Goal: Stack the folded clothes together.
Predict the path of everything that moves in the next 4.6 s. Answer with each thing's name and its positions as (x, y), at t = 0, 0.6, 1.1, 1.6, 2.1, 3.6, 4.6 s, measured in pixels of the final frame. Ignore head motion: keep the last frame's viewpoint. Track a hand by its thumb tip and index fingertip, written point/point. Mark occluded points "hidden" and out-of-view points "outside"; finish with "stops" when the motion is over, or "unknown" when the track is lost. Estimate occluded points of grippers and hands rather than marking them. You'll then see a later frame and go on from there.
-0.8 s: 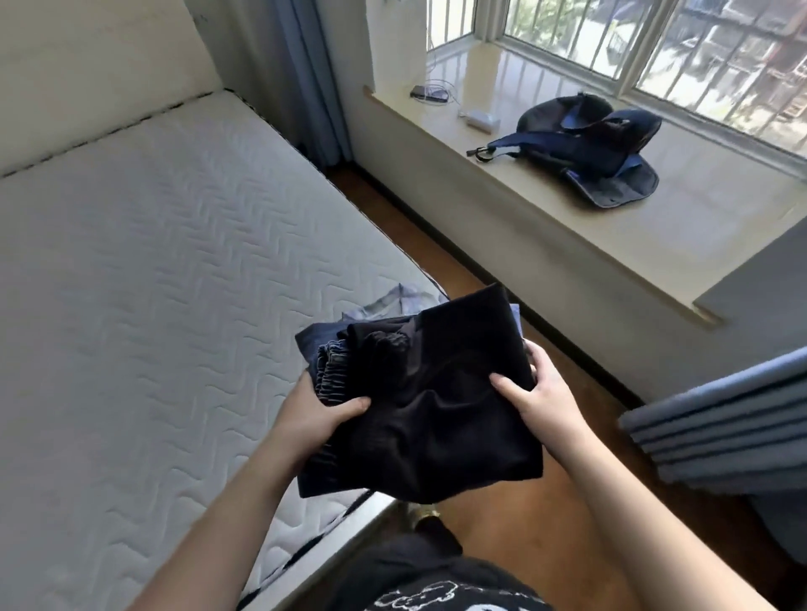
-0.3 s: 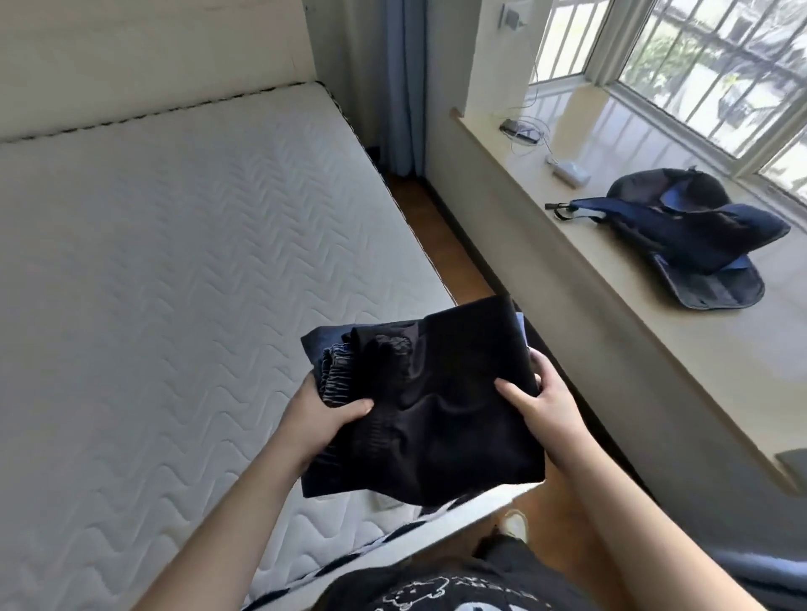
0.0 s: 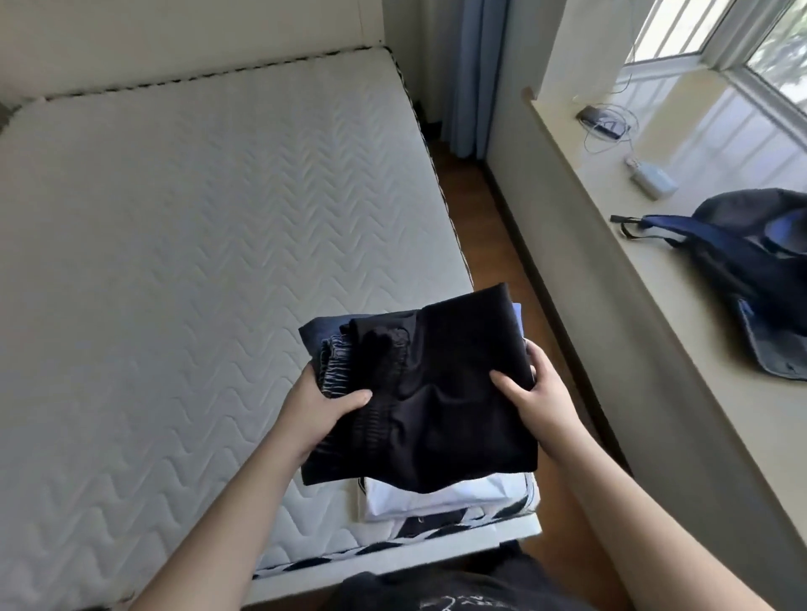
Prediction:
stack of folded dark pants: (422, 388) (428, 331) (411, 294) (404, 306) stops
folded white shirt with plaid collar: (444, 495) (444, 495) (444, 495) (444, 495) (444, 495) (425, 383) (399, 386)
left hand: (371, 394)/(349, 363) (394, 334)/(367, 322) (384, 291)/(372, 284) (375, 302)/(355, 305) (370, 304)/(345, 277) (376, 383)/(371, 385) (367, 390)/(365, 393)
right hand: (491, 373)/(506, 340) (482, 327)/(494, 293) (454, 287)/(465, 267) (436, 304)/(452, 293) (443, 298)/(459, 275) (456, 373)/(470, 370) (379, 364)/(374, 345)

